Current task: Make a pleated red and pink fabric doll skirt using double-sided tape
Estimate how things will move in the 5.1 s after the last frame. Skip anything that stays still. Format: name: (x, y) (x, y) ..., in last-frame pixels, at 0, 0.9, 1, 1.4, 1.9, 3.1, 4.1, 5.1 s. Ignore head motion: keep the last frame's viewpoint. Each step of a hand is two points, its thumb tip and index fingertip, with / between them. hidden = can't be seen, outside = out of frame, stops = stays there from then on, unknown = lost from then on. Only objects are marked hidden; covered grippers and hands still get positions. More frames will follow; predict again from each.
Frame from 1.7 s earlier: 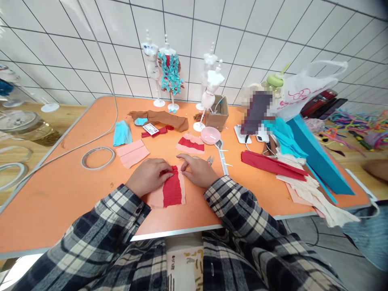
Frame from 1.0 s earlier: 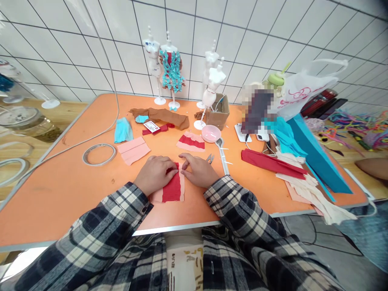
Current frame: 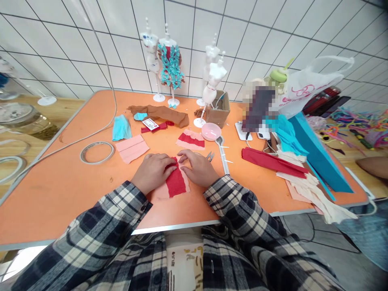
red and pink pleated fabric piece: (175, 180) (173, 179) (173, 179) (174, 179) (173, 177) (172, 175) (170, 185) (168, 186)
left hand: (174, 166)/(175, 165) (171, 166)/(172, 168) (171, 166)/(172, 167) (170, 165)/(172, 168) (163, 164)/(164, 167) (147, 164)/(144, 166) (174, 167)/(176, 168) (175, 168)/(176, 170)
right hand: (182, 168)/(177, 156) (182, 165)/(177, 157) (182, 165)/(176, 158) (183, 163)/(177, 156) (186, 161)/(180, 149) (185, 161)/(181, 148) (185, 161)/(183, 153) (187, 170)/(178, 170)

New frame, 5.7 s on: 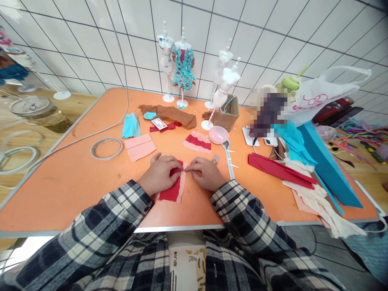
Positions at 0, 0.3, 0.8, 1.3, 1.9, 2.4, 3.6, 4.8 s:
red and pink pleated fabric piece: (172, 188) (171, 186) (171, 186) (173, 185) (175, 187) (175, 187) (178, 182) (175, 179)
left hand: (179, 172)/(182, 171) (178, 171)/(181, 172) (180, 169)/(181, 171) (181, 170)/(181, 171) (181, 170)/(182, 172) (181, 171)/(182, 173) (175, 168)/(176, 171) (168, 165)/(162, 163)
right hand: (194, 172)/(184, 172) (195, 172)/(184, 171) (186, 171)/(184, 169) (186, 170)/(184, 170) (187, 172)/(184, 171) (189, 172)/(186, 170) (192, 167)/(192, 170) (189, 172)/(194, 165)

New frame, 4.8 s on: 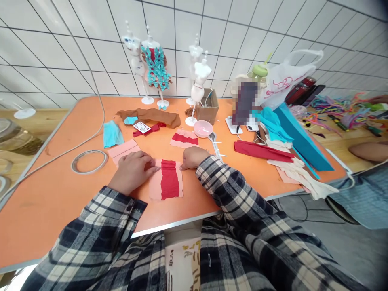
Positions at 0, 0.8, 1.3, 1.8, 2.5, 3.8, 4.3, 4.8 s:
red and pink pleated fabric piece: (169, 179) (178, 185) (181, 177) (175, 177) (173, 176) (173, 174) (174, 175) (178, 177)
left hand: (158, 167)/(152, 166) (174, 175)/(179, 171) (171, 167)/(174, 162) (167, 177)/(165, 177) (162, 175)/(162, 176) (160, 172)/(158, 173) (161, 171)/(154, 175) (175, 176)/(181, 169)
right hand: (181, 169)/(185, 162) (195, 166)/(192, 165) (185, 166)/(182, 164) stops

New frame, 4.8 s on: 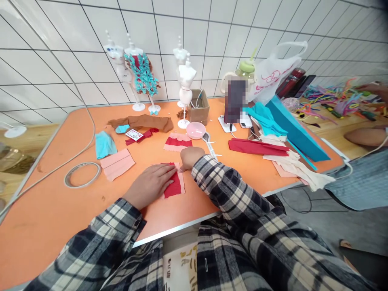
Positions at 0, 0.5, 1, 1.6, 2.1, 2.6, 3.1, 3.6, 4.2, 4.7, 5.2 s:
red and pink pleated fabric piece: (172, 183) (172, 182) (170, 180) (163, 186) stops
small white double-sided tape strip: hidden hidden hidden hidden (212, 143) (209, 146) (168, 166) stops
left hand: (170, 182)/(175, 174) (170, 182)/(177, 174) (168, 181)/(173, 171) (156, 165)/(158, 156) (156, 164)/(159, 160) (158, 165)/(162, 161) (166, 168)/(169, 167) (166, 168)/(169, 170) stops
right hand: (180, 172)/(183, 162) (185, 173)/(180, 172) (200, 162)/(192, 158) (220, 154)/(218, 151) (213, 149)/(213, 151) (211, 148)/(209, 149) (171, 164)/(171, 166) stops

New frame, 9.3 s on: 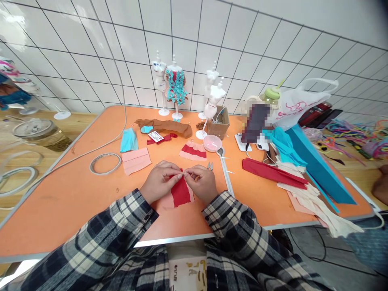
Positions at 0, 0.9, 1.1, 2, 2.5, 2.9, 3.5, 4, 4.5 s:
left hand: (182, 174)/(183, 177) (179, 173)/(183, 175) (179, 173)/(184, 175) (182, 174)/(184, 177) (180, 173)/(182, 176) (179, 175)/(183, 177) (173, 179)/(184, 177) (181, 175)/(183, 175) (181, 175)/(182, 176)

